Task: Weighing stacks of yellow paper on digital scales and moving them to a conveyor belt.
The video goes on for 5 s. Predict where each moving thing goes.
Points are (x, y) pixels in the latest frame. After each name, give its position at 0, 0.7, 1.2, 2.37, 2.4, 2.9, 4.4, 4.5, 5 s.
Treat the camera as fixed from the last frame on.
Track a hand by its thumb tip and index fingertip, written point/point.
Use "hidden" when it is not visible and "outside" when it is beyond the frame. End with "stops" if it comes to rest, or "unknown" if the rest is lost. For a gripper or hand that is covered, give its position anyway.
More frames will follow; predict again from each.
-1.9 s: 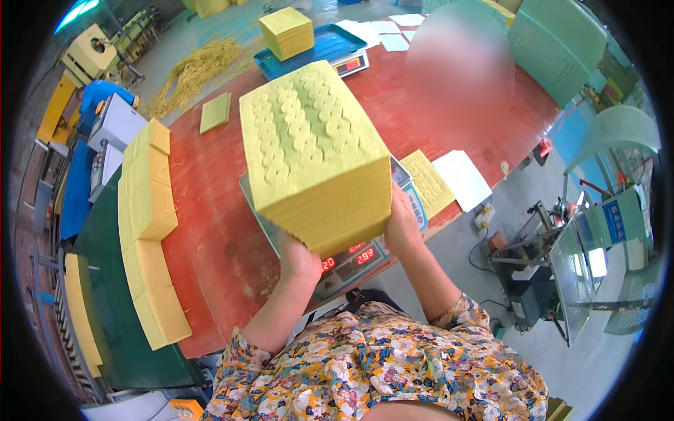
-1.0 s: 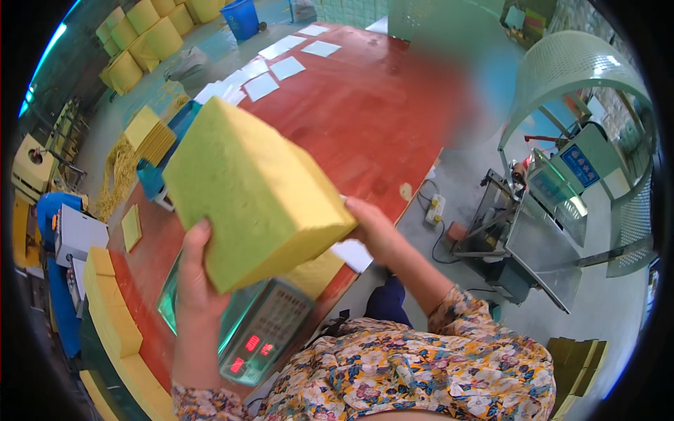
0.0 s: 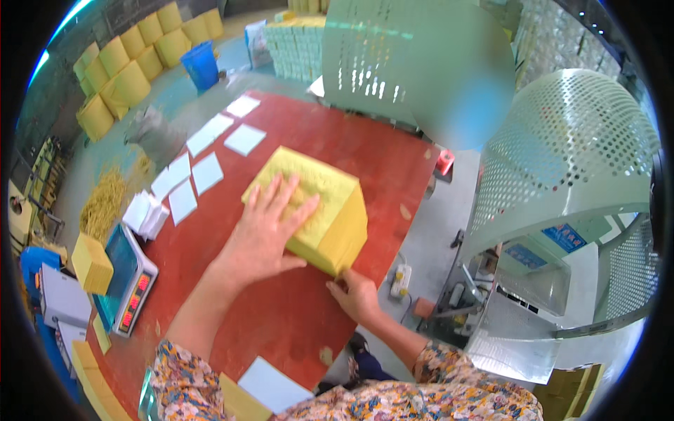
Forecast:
tall yellow paper stack: (313, 208) (354, 104) (349, 93) (332, 122) stops
left hand: (303, 258)/(313, 200) (346, 118)/(361, 82) (366, 132)/(377, 99) unknown
right hand: (328, 286)/(341, 282) (362, 152)/(370, 155) (370, 142)/(373, 142) unknown

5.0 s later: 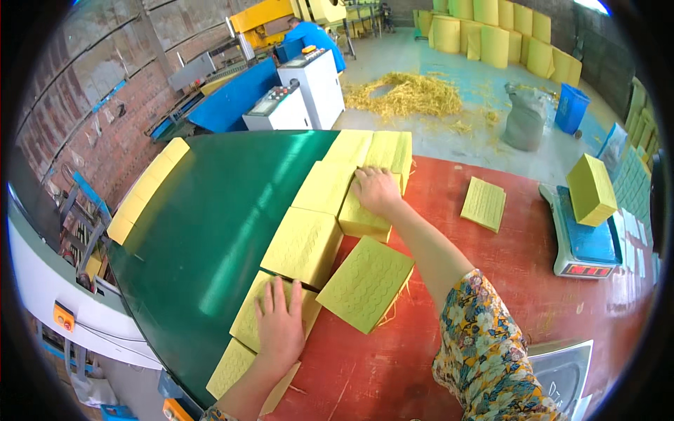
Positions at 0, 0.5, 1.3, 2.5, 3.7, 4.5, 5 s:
yellow paper stack: (365, 284) (370, 285) (335, 399) outside hidden hidden outside
yellow paper stack: (370, 206) (366, 204) (417, 325) (425, 392) stops
left hand: (299, 318)/(298, 281) (383, 281)/(394, 253) (354, 397)/(350, 373) outside unknown
right hand: (354, 180)/(360, 170) (349, 182)/(357, 176) (396, 310)/(401, 287) outside outside outside outside

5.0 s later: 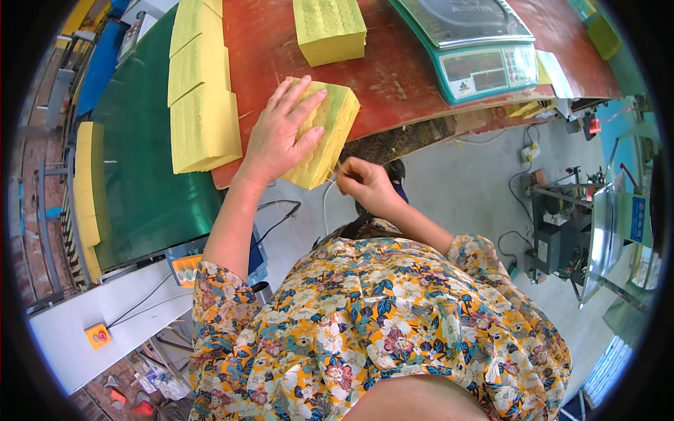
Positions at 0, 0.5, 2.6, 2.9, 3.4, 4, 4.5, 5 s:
yellow paper stack: (317, 132) (319, 133) hidden (317, 133) (316, 135) (315, 133) (324, 78) outside
right hand: (340, 183)/(341, 181) (329, 162)/(329, 170) (346, 138)/(345, 139) (364, 138)/(362, 145) (352, 124)/(344, 123) (348, 175)/(334, 159) (402, 103)/(395, 75) outside

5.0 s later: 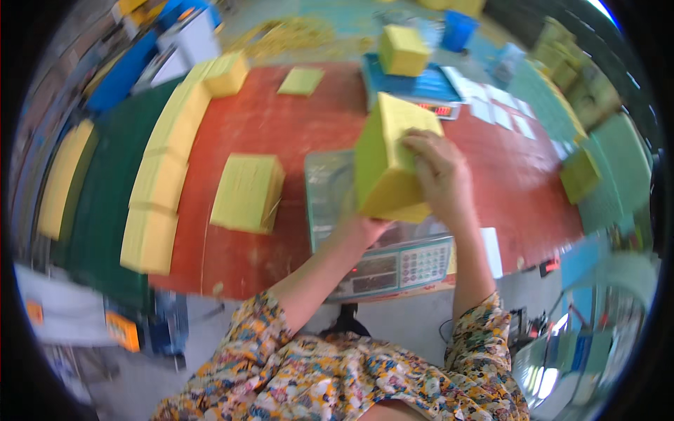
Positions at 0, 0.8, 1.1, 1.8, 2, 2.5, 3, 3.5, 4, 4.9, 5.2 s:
yellow paper stack: (398, 158) (385, 175) (388, 186) stops
yellow paper stack: (247, 193) (253, 197) (248, 237) (237, 285) (238, 286) (234, 286) stops
left hand: (371, 192)/(379, 182) (261, 163)/(258, 158) (256, 209)/(255, 201) (248, 267)/(252, 253) stops
right hand: (417, 159)/(406, 144) (407, 183)/(394, 166) (345, 267)/(331, 252) (274, 277)/(272, 278) (270, 309)/(269, 311) (265, 305)/(265, 310) (262, 308)/(261, 311) (259, 304)/(257, 309) (237, 318)/(239, 316) (245, 339)/(251, 341) (254, 318)/(259, 315)

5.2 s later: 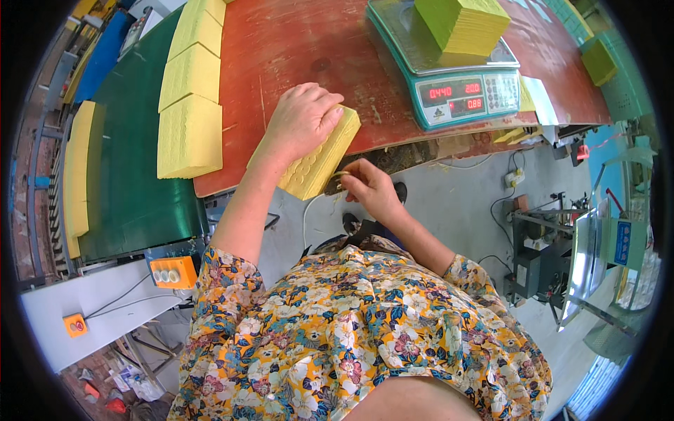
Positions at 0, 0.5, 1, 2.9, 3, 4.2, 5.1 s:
yellow paper stack: (307, 149) (316, 150) (316, 152) (302, 152) (302, 153) outside outside
left hand: (338, 111)/(337, 97) (338, 111)/(339, 97) (337, 113)/(338, 98) (276, 192)/(303, 171) (274, 194)/(300, 173) outside outside
right hand: (342, 181)/(345, 181) (335, 167)/(336, 178) (350, 152)/(350, 161) (313, 141)/(326, 116) (316, 146)/(331, 121) outside outside

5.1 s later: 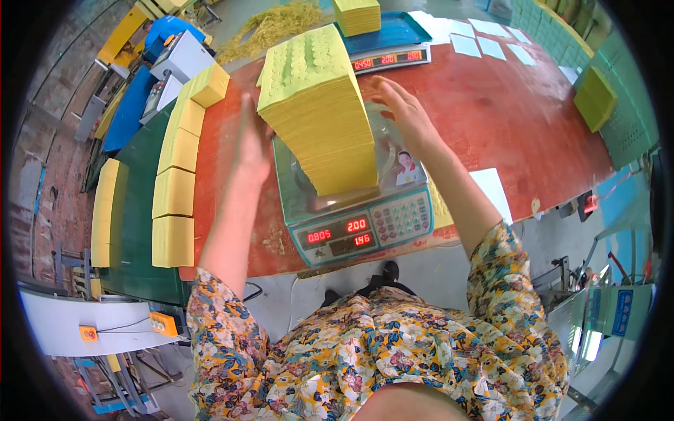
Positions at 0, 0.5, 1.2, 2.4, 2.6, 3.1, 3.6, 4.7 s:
yellow paper stack: (339, 163) (344, 159) (346, 146) stops
thin bunch of embossed yellow sheets: (439, 205) (439, 205) (439, 205) (448, 191) (440, 188) (464, 216) (454, 230) (471, 225)
white paper sheets: (492, 194) (492, 194) (492, 194) (492, 194) (492, 194) (492, 194) (492, 194) (525, 252)
left hand: (248, 95)/(271, 90) (300, 115)/(309, 109) (307, 301)/(316, 297) (458, 241)/(461, 227) (449, 222)/(451, 213) (471, 251)/(471, 244) (432, 254)/(427, 255) (464, 232)/(464, 219)
right hand: (383, 87)/(374, 82) (359, 75)/(336, 77) (366, 313)/(358, 311) (432, 276)/(424, 276) (453, 270)/(444, 270) (474, 253)/(466, 251) (473, 246)/(464, 246) (522, 263)/(521, 262)

